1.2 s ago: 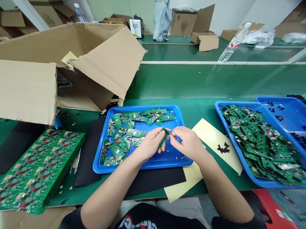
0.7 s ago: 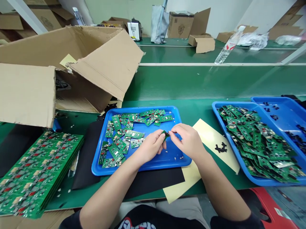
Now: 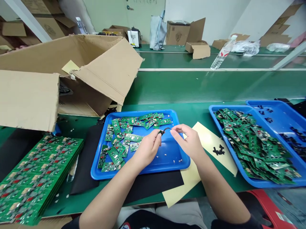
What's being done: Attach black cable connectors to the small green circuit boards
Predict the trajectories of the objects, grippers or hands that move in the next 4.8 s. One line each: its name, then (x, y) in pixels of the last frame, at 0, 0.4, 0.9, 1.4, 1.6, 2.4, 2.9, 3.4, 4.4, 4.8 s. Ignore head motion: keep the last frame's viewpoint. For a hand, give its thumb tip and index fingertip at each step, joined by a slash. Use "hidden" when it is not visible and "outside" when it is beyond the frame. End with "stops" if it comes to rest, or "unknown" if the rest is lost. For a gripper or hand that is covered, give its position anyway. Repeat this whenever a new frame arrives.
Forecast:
small green circuit board: (160, 133) (160, 131) (164, 135) (165, 135) (164, 133) (159, 130) (163, 135) (168, 138) (171, 141) (166, 136)
black cable connector: (167, 129) (166, 128) (171, 130) (170, 131) (168, 131) (170, 130) (174, 140) (171, 140) (173, 139) (167, 136)
left hand: (161, 135)/(162, 143) (160, 135)/(166, 131) (163, 139)/(168, 134) (162, 140)/(166, 134) (161, 138)/(164, 129) (160, 135)/(162, 125) (158, 138)/(168, 135) (163, 139)/(168, 133) (171, 148)/(174, 136) (167, 141)/(166, 128)
right hand: (172, 132)/(171, 133) (170, 133)/(171, 135) (171, 135)/(170, 140) (169, 136)/(167, 139) (166, 138)/(163, 137) (174, 136)/(168, 133) (174, 137)/(177, 145) (172, 142)/(176, 148) (171, 143)/(174, 142) (173, 140)/(171, 136)

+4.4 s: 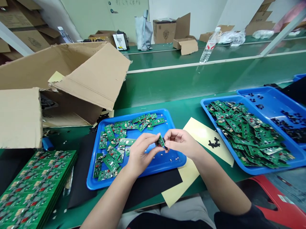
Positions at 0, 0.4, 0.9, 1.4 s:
small green circuit board: (162, 142) (156, 138) (158, 136) (160, 143)
black cable connector: (164, 140) (158, 138) (159, 135) (162, 139)
left hand: (163, 149)/(163, 137) (158, 143)/(156, 130) (160, 142)/(157, 131) (161, 147)/(163, 136)
right hand: (162, 144)/(166, 143) (163, 141)/(162, 137) (163, 139)/(163, 143) (166, 136)/(166, 139)

